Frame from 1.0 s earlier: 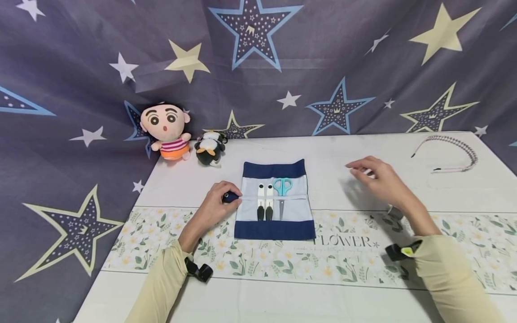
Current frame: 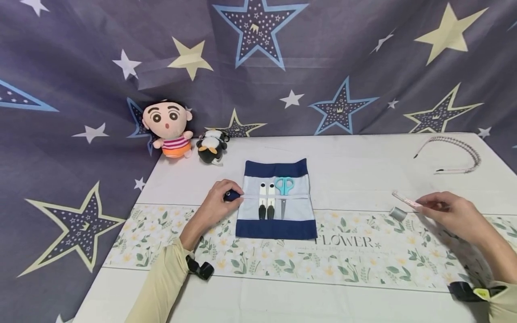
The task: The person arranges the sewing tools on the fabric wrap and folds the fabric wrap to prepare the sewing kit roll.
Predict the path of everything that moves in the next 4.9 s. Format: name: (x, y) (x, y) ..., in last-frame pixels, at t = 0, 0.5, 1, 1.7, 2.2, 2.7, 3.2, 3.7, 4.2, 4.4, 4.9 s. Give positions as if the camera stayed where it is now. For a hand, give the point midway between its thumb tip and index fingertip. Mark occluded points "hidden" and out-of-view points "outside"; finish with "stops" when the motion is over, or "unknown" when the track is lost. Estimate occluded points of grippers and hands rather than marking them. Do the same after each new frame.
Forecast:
small pink sewing tool: (406, 200) (406, 200) (401, 196) (387, 185) (364, 178) (339, 171) (316, 168) (290, 169) (269, 177) (261, 181) (255, 186)
right hand: (410, 205) (409, 205) (406, 196) (391, 184) (368, 175) (342, 167) (319, 163) (292, 163) (268, 171) (260, 174) (253, 178)

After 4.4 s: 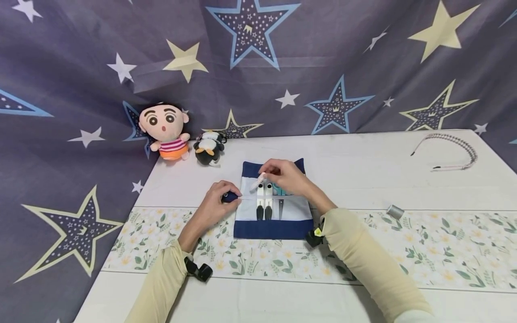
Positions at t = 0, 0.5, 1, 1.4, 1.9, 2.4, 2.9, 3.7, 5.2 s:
small pink sewing tool: (258, 181) (252, 187) (250, 186) (249, 186) (248, 187) (245, 188) (247, 189) (246, 191) (244, 197)
right hand: (257, 175) (250, 178) (247, 178) (245, 178) (243, 180) (241, 180) (241, 181) (242, 183) (239, 189)

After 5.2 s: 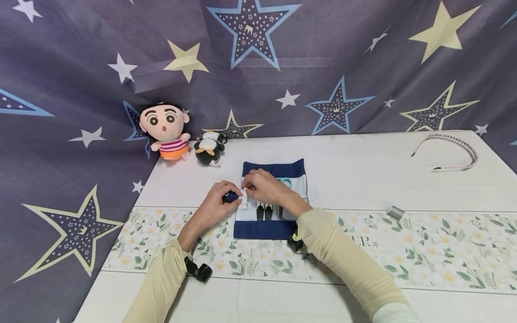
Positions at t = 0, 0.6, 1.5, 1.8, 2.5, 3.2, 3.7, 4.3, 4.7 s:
gray thread spool: (395, 213) (395, 213) (395, 213) (395, 213) (395, 213) (396, 212) (396, 212) (385, 209) (364, 204)
left hand: (237, 198) (237, 198) (240, 194) (250, 193) (270, 195) (282, 197) stops
right hand: (239, 189) (247, 181) (323, 171) (351, 176) (389, 195) (391, 212) (392, 211) (382, 207) (362, 201)

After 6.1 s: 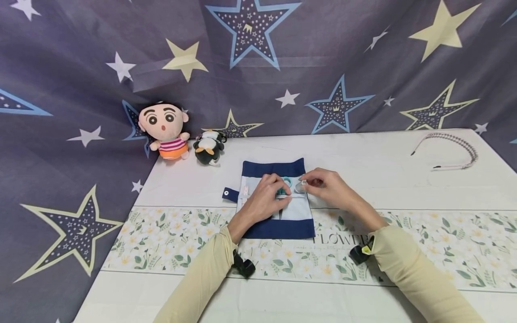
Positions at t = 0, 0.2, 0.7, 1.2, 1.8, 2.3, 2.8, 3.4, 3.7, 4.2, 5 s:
left hand: (285, 196) (286, 196) (285, 196) (285, 196) (285, 195) (285, 195) (284, 196) (284, 196) (280, 197) (256, 220) (231, 231)
right hand: (296, 184) (294, 184) (293, 186) (290, 184) (290, 185) (290, 188) (290, 190) (289, 190) (290, 186) (298, 166) (296, 160)

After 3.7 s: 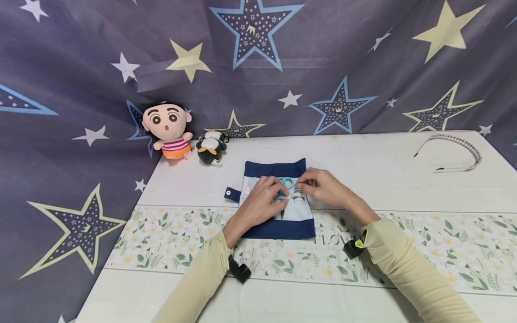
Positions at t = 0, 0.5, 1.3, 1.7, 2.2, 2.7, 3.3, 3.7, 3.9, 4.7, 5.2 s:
navy and light blue fabric wrap: (275, 200) (275, 200) (275, 201) (276, 200) (276, 200) (280, 200) (291, 194) (297, 193) stops
small pink sewing tool: (247, 195) (247, 195) (247, 195) (247, 195) (247, 196) (255, 188) (273, 174) (284, 171) (288, 171) (293, 171) (293, 171)
gray thread spool: (298, 196) (298, 196) (298, 196) (298, 196) (300, 198) (304, 203) (308, 208) (303, 212) (300, 213) (295, 215) (295, 215)
turquoise-handled scissors: (285, 190) (285, 190) (285, 190) (285, 190) (284, 193) (292, 195) (303, 196) (305, 197) stops
left hand: (282, 197) (258, 220) (233, 231) (233, 235) (232, 234) (231, 221) (238, 193) (246, 178) (249, 174) (257, 177) (262, 224)
right hand: (292, 186) (300, 166) (298, 160) (296, 160) (301, 164) (315, 171) (334, 189) (339, 206) (338, 214) (332, 225) (327, 223)

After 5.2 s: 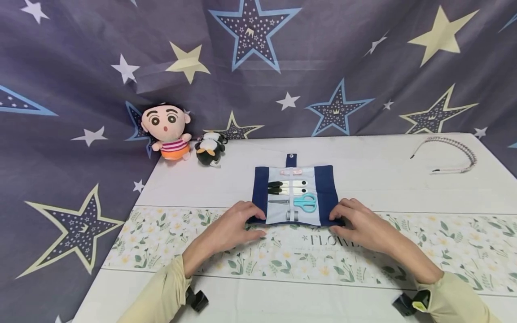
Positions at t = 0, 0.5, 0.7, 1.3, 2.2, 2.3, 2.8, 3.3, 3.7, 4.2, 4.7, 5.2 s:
navy and light blue fabric wrap: (294, 196) (293, 194) (293, 193) (293, 191) (294, 190) (294, 190) (294, 191) (294, 190) (293, 188) stops
turquoise-handled scissors: (299, 203) (299, 203) (299, 203) (299, 203) (299, 203) (299, 203) (299, 203) (306, 194) (307, 191) hidden hidden hidden
left hand: (260, 224) (251, 220) (250, 217) (251, 203) (253, 201) (256, 206) (258, 210) (255, 207) (253, 202) (252, 193) (252, 191) (251, 189)
right hand: (325, 223) (324, 219) (324, 216) (325, 205) (323, 201) (323, 200) (322, 206) (322, 208) (323, 204) (324, 193) (323, 192) (323, 188)

